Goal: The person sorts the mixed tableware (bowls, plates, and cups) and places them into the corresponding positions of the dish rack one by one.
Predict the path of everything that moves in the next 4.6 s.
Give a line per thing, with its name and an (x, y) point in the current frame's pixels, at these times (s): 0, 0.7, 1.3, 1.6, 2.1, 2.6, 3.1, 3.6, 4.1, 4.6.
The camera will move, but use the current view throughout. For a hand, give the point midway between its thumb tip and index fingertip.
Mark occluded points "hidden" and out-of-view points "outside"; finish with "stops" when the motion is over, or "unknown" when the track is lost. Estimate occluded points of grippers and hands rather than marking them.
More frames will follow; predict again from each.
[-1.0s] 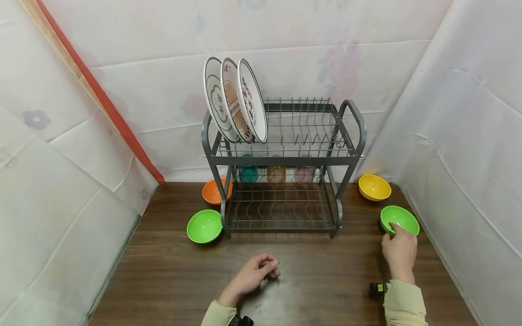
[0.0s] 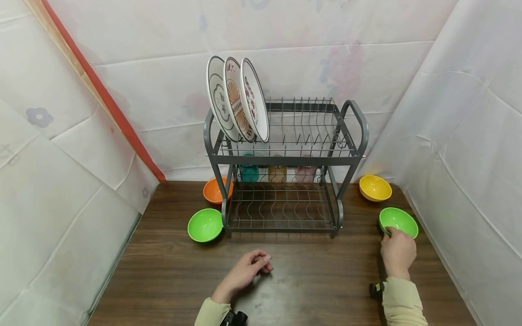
green bowl: (398, 223) (399, 230) (389, 238) (369, 242) (336, 252) (309, 260) (298, 269) (297, 268) (294, 263) (294, 256)
left hand: (263, 259) (240, 248) (238, 248) (242, 247) (263, 248) (281, 250) (289, 260) (290, 269) (289, 267) (288, 262)
right hand: (382, 234) (380, 236) (376, 244) (363, 249) (334, 256) (307, 266) (295, 274) (294, 276) (293, 273) (298, 268)

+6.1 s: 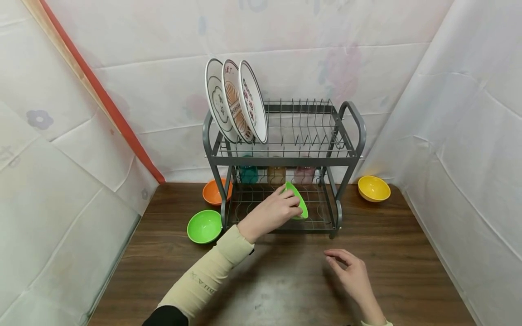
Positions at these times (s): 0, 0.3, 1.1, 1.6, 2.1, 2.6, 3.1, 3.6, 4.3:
green bowl: (296, 202) (299, 199) (309, 200) (313, 203) stops
left hand: (293, 217) (296, 214) (309, 216) (315, 218) (320, 221) (327, 221) (319, 232) (305, 242) (264, 247)
right hand: (319, 256) (312, 259) (291, 272) (284, 275) (284, 276) (285, 275) (292, 270) (312, 256) (342, 243)

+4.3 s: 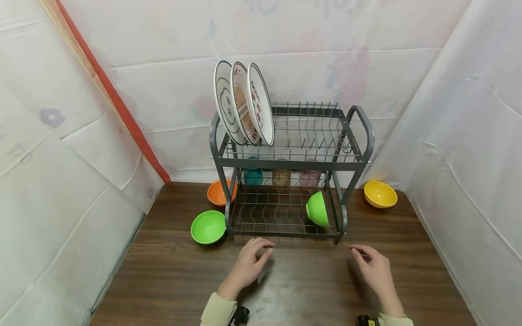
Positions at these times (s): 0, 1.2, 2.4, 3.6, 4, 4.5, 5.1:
yellow bowl: (380, 194) (380, 194) (379, 199) (376, 220) (369, 234) (351, 250) (326, 261)
left hand: (267, 249) (257, 267) (271, 275) (241, 260) (237, 256) (232, 252) (241, 250)
right hand: (347, 248) (368, 211) (370, 210) (364, 230) (363, 242) (353, 256) (326, 265)

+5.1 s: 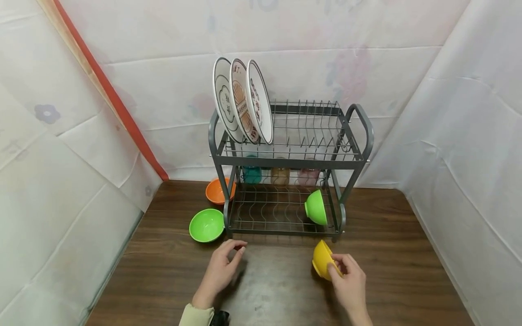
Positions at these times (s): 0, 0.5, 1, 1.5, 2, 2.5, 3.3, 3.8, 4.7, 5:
yellow bowl: (325, 260) (302, 269) (290, 278) (290, 283) (287, 280) (283, 270) (289, 232) (292, 212) (301, 211) (303, 210)
left hand: (240, 248) (268, 257) (281, 268) (283, 275) (282, 272) (278, 263) (286, 233) (290, 216) (300, 219) (303, 221)
right hand: (324, 263) (299, 270) (287, 278) (287, 278) (287, 275) (293, 271) (318, 267) (330, 263) (308, 267) (301, 270)

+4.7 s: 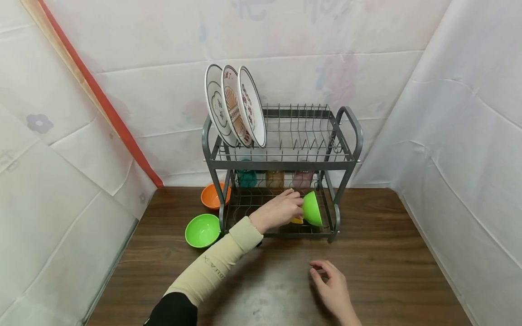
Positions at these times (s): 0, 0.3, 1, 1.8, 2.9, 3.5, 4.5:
left hand: (295, 220) (298, 222) (303, 224) (297, 243) (217, 251) (205, 245) (199, 250)
right hand: (305, 268) (298, 271) (300, 271) (301, 271) (320, 261) stops

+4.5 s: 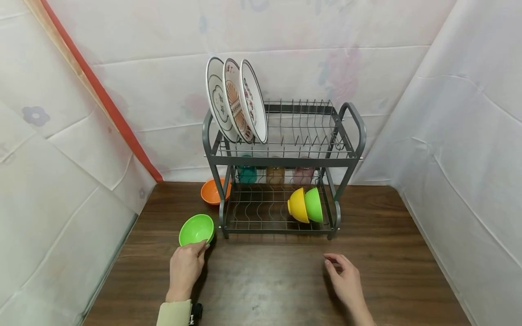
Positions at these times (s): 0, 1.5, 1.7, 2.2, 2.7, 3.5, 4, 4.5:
green bowl: (197, 232) (217, 263) (226, 267) (249, 274) (263, 280) (270, 279) (275, 265) (277, 248)
left hand: (199, 246) (220, 277) (226, 283) (247, 288) (256, 291) (260, 275) (247, 255) (231, 253)
right hand: (320, 259) (304, 262) (297, 262) (277, 272) (267, 284) (271, 286) (281, 275) (285, 257)

